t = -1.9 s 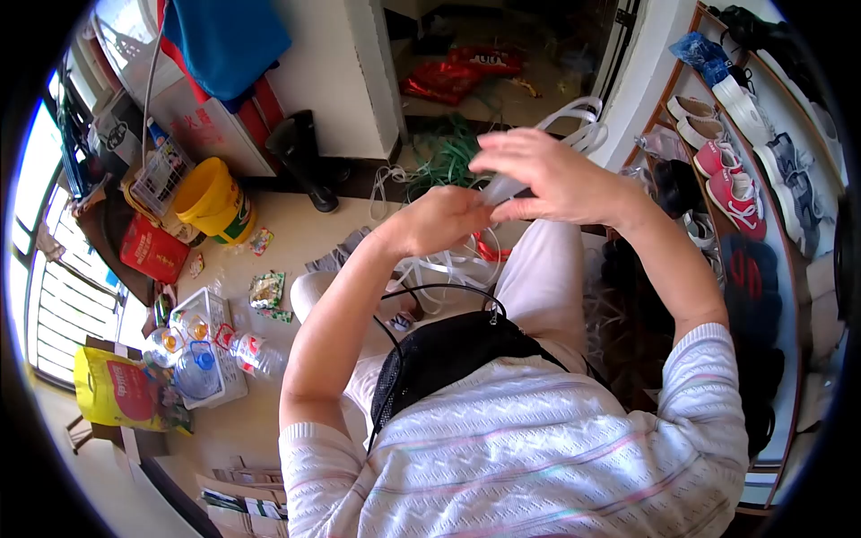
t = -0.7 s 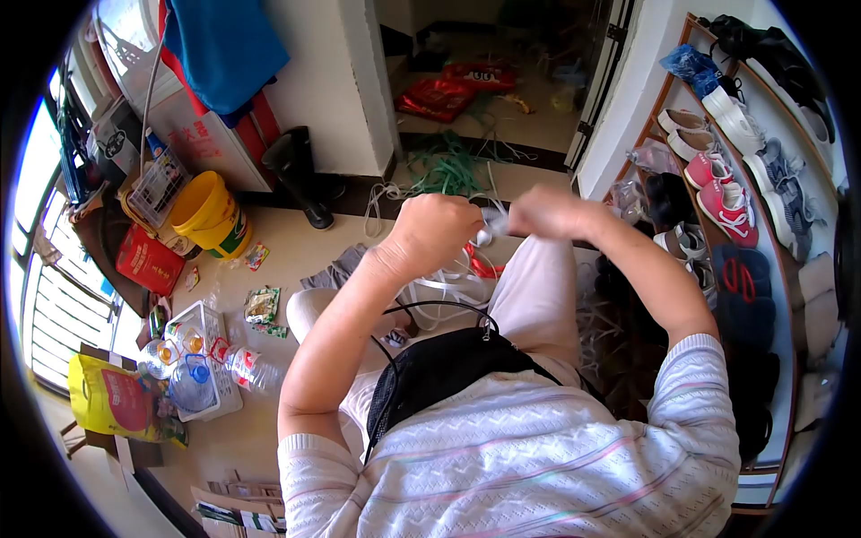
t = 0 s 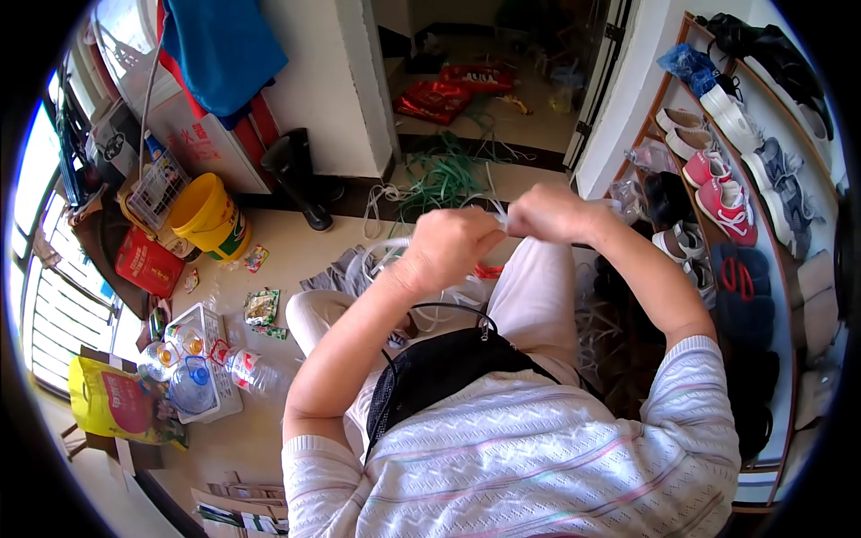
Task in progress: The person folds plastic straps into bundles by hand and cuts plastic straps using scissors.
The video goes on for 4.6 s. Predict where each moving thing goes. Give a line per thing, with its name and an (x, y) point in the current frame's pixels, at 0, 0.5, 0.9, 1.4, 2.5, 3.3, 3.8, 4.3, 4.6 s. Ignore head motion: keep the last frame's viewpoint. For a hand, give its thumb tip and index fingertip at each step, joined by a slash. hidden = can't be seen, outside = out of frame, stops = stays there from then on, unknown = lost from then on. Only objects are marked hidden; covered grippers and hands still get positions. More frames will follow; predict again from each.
folded white plastic strap bundle: (509, 219) (511, 217) (532, 153) (549, 236) (501, 205) (478, 204) (502, 169) (504, 191) (520, 190)
left hand: (497, 236)/(496, 231) (495, 242)/(489, 234) (527, 239)/(530, 238) (515, 259)/(519, 264) (479, 234)/(494, 254) (467, 185)/(473, 204) (506, 226)/(500, 213) (505, 232)/(505, 241) (502, 231)/(500, 228)
right hand: (514, 232)/(526, 229) (519, 225)/(530, 219) (526, 158)/(535, 181) (548, 244)/(550, 259) (499, 205)/(495, 221) (475, 214)/(475, 209) (501, 194)/(509, 198) (524, 224)/(528, 234) (530, 209)/(540, 212)

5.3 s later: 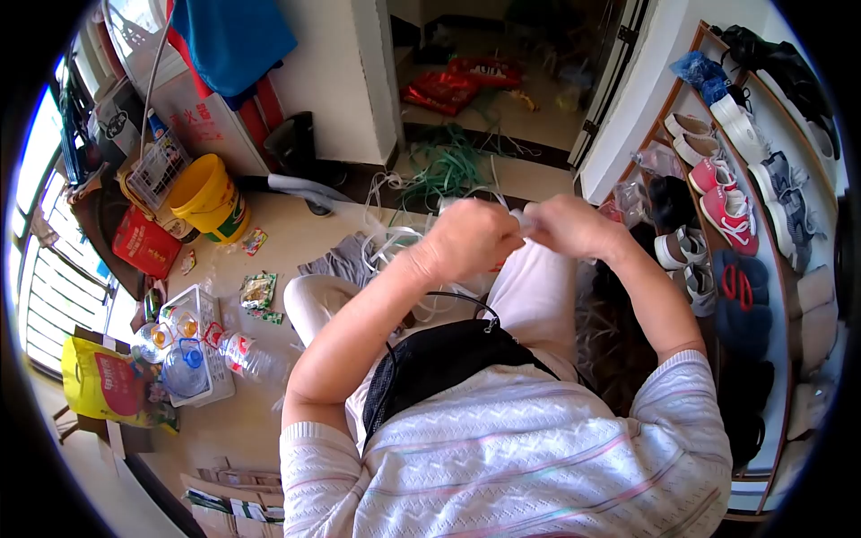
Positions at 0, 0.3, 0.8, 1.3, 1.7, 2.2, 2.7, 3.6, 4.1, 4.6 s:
folded white plastic strap bundle: (522, 222) (511, 222) (505, 153) (499, 276) (512, 197) (503, 220) (483, 232) (486, 228) (491, 174) (469, 285)
left hand: (516, 241)/(508, 235) (510, 231)/(515, 229) (507, 237)/(493, 240) (497, 225)/(508, 212) (521, 243)/(516, 238) (519, 237)/(520, 245) (506, 251)/(492, 248) (511, 253)/(518, 269) (505, 258)/(508, 249) (474, 241)/(482, 238)
right hand: (529, 235)/(539, 226) (540, 248)/(539, 244) (515, 164)/(516, 178) (522, 273)/(525, 270) (524, 202)/(539, 201) (545, 234)/(543, 231) (516, 239)/(521, 234) (538, 263)/(530, 268) (512, 207)/(515, 199) (511, 277)/(504, 278)

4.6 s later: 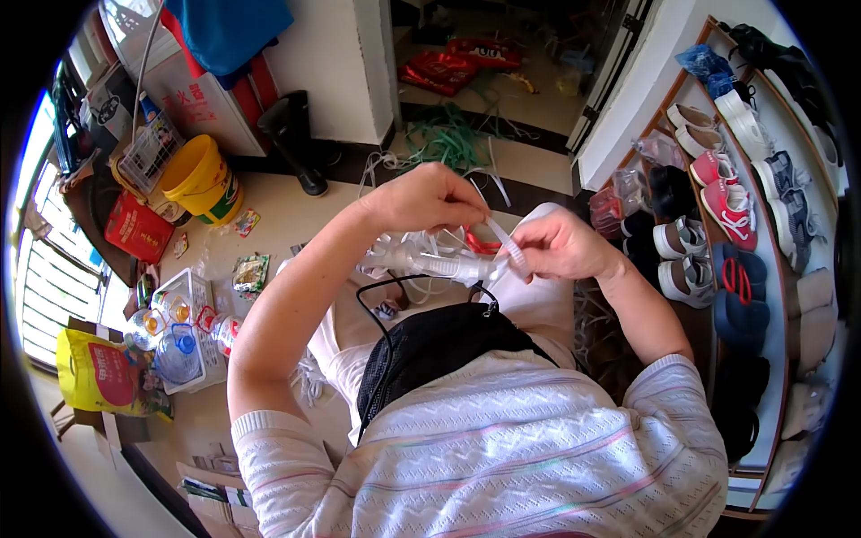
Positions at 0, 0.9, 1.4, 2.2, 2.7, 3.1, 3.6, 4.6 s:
folded white plastic strap bundle: (471, 268) (461, 173) (476, 168) (486, 161) (481, 164) (481, 164) (477, 161) (474, 166)
left hand: (477, 221)/(484, 218) (470, 208)/(484, 208) (462, 212)/(469, 227) (474, 220)/(480, 238) (463, 211)/(465, 236) (463, 208)/(468, 234) (461, 206)/(466, 235) (462, 216)/(468, 242)
right hand: (515, 260)/(507, 261) (494, 208)/(489, 197) (500, 208)/(496, 202) (506, 196)/(500, 194) (507, 199)/(500, 199) (512, 201)/(503, 199) (508, 199)/(501, 198) (502, 214)/(496, 211)

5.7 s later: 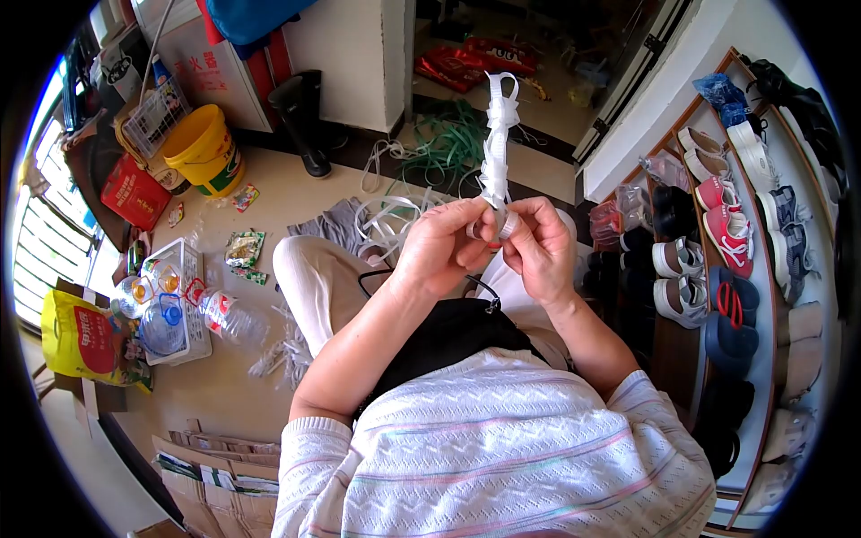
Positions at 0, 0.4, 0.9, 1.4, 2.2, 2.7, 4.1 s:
folded white plastic strap bundle: (495, 167) (498, 166) (491, 163) (488, 169) (417, 175) (275, 231) (266, 336)
long wide white plastic strap: (393, 221) (393, 221) (393, 221) (393, 221) (393, 221) (393, 221) (394, 166)
left hand: (472, 198)/(481, 221) (479, 203)/(487, 216) (484, 211)/(483, 212) (482, 214)/(485, 190) (419, 174)/(425, 179) (257, 243)/(262, 234) (401, 131)/(403, 128)
right hand: (510, 217)/(506, 214) (515, 216)/(510, 211) (512, 218)/(507, 216) (514, 217)/(503, 215) (490, 239)/(487, 208) (482, 239)/(479, 232) (533, 205)/(532, 203)

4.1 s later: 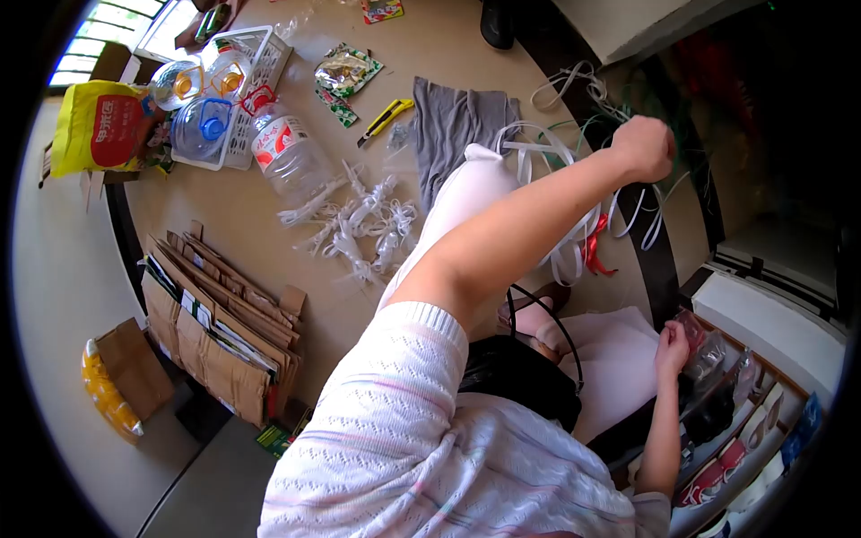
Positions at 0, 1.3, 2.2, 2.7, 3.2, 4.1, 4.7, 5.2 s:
long wide white plastic strap: (612, 175) (662, 192) (647, 152) (689, 161) (740, 197) (700, 251) (698, 264) (718, 259)
left hand: (663, 165)/(666, 157) (634, 211)/(646, 202) (680, 125)/(686, 152) (668, 99)/(678, 122) (719, 212)/(718, 228) (698, 285)/(688, 289) (683, 301)/(678, 299) (686, 283)/(684, 283)

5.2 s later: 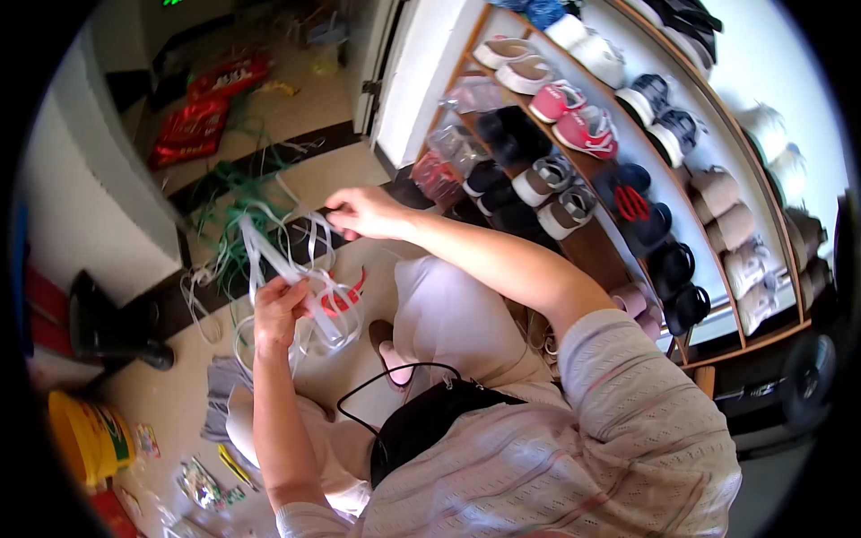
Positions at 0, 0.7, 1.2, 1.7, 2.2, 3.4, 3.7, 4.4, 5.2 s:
long wide white plastic strap: (269, 256) (234, 284) (227, 290) (230, 277) (235, 275) (246, 273) (253, 275) (251, 278) (249, 270)
red-handled scissors: (630, 203) (632, 188) (385, 351) (367, 347) (358, 348) (366, 344) (367, 342) (374, 349) (381, 349)
left hand: (302, 282)/(306, 278) (262, 289)/(269, 291) (253, 291)/(259, 291) (261, 283)/(269, 286) (267, 282)/(274, 288) (285, 286)/(289, 290) (292, 288)/(296, 292) (279, 287)/(285, 295) (272, 286)/(273, 290)
right hand: (330, 218)/(329, 208) (630, 188)/(635, 166) (371, 354)/(368, 347) (353, 343)/(351, 343) (344, 347)/(346, 344) (347, 345)/(359, 344) (346, 341)/(360, 342) (356, 349)/(370, 331) (358, 350)/(367, 328)

